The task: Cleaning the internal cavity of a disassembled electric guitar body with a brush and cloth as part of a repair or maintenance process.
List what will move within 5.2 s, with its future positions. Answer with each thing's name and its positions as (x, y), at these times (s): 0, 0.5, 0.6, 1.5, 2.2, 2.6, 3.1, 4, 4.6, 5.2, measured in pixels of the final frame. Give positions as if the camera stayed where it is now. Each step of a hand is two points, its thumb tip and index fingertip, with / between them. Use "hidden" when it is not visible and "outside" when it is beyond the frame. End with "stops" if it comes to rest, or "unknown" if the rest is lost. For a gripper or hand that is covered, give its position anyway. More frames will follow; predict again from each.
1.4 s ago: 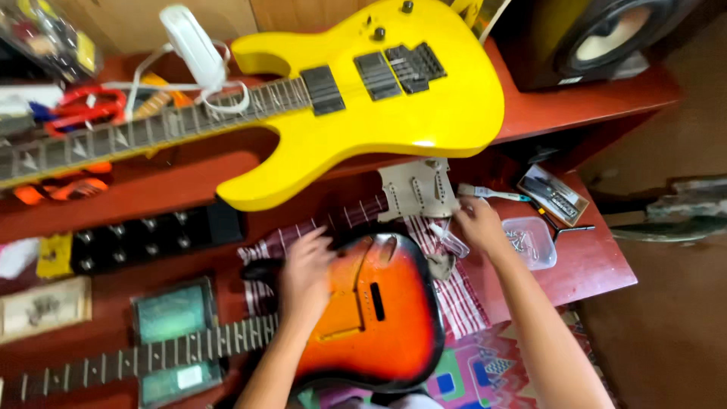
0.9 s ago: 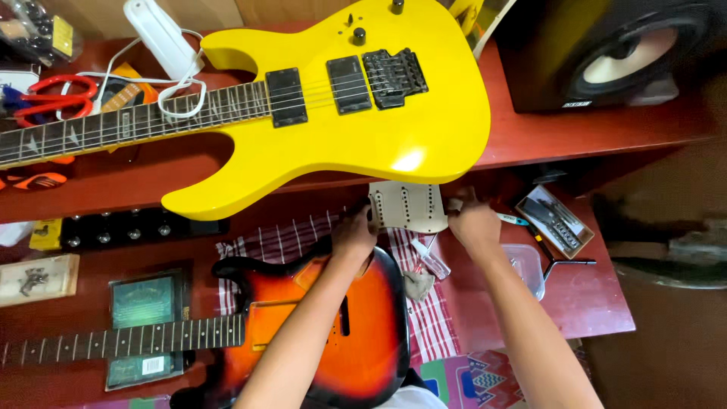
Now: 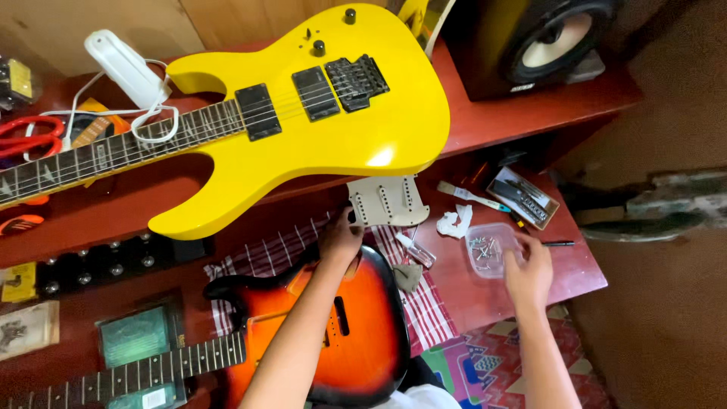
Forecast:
white pickguard with pickups: (387, 201) (385, 200) (385, 200) (385, 200) (385, 200) (385, 200) (389, 205) (420, 187) (424, 180) (417, 178)
small clear bottle with white cap: (416, 250) (413, 250) (409, 246) (410, 245) hidden hidden (432, 247) stops
black Y-shaped socket wrench: (550, 244) (550, 244) (550, 244) (543, 248) (539, 247) (525, 274) stops
left hand: (361, 228)/(353, 211) (428, 257)/(399, 240) (434, 255)/(398, 243) (421, 260)/(406, 253) (456, 249)/(443, 243) (424, 234)/(411, 230) (366, 228)/(347, 204) (387, 201)/(385, 205) (396, 193)/(392, 195) (387, 208)/(365, 182)
right hand: (505, 250)/(517, 237) (513, 268)/(516, 260) (524, 268)/(522, 255) (545, 259)/(542, 243) (541, 262)/(541, 242) (521, 241)/(515, 225) (408, 195)/(412, 188) (431, 169)/(432, 163) (432, 165)/(437, 159) (441, 164)/(448, 156)

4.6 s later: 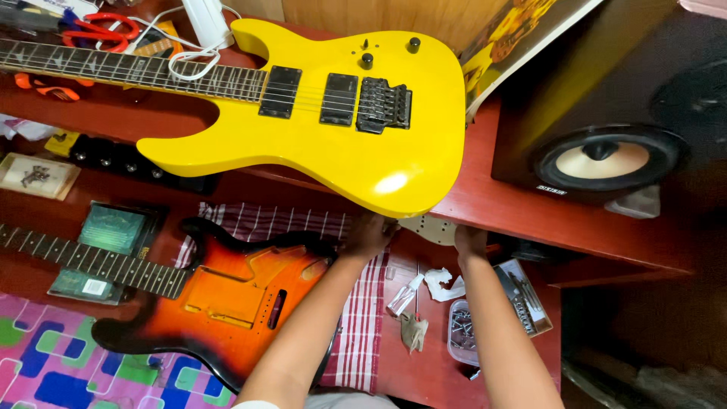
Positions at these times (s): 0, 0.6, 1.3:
white pickguard with pickups: (432, 228) (426, 223) (413, 223)
left hand: (397, 226)/(393, 227) (382, 236)/(374, 201) (93, 334)/(58, 304)
right hand: (450, 218)/(459, 215) (459, 222)/(472, 218) (366, 333)/(363, 315)

